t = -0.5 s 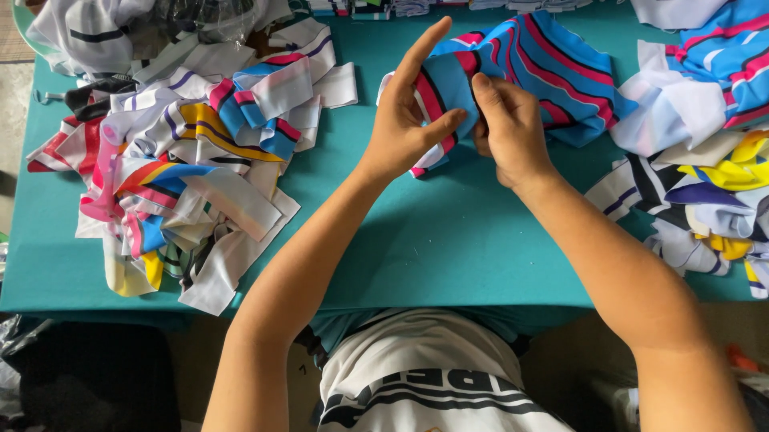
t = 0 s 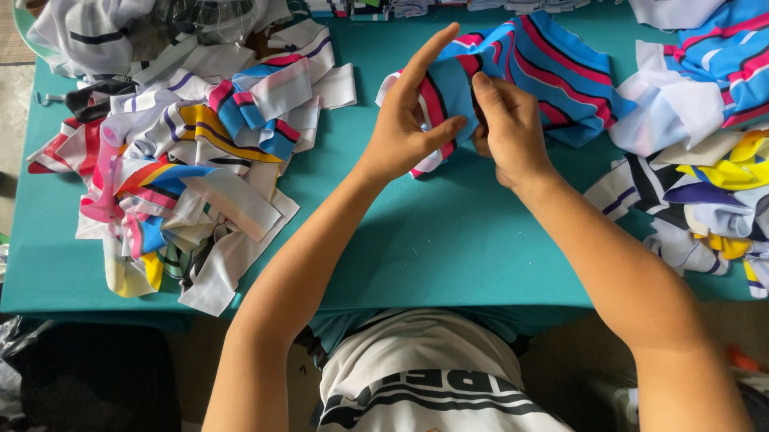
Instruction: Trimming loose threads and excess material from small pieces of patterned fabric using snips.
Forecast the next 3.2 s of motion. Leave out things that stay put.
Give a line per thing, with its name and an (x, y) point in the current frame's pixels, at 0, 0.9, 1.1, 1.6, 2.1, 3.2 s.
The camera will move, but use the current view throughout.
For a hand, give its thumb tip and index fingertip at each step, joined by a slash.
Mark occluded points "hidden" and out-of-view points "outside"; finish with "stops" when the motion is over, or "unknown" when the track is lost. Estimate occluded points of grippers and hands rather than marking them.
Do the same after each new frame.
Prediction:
blue fabric piece with pink and black stripes: (523, 70) (522, 70) (522, 69) (493, 81) (478, 40) (510, 69)
small metal thread snips: (479, 115) (480, 113) (481, 112) (564, 45) (605, 38) (465, 108)
left hand: (466, 120)/(452, 34) (466, 132)/(465, 40) (468, 133)/(467, 42) (431, 77)/(430, 37) (392, 53)/outside (453, 94)/(435, 30)
right hand: (478, 78)/(489, 117) (480, 76)/(484, 114) (481, 75)/(482, 112) (516, 68)/(547, 49) (594, 31)/(593, 35) (467, 85)/(480, 120)

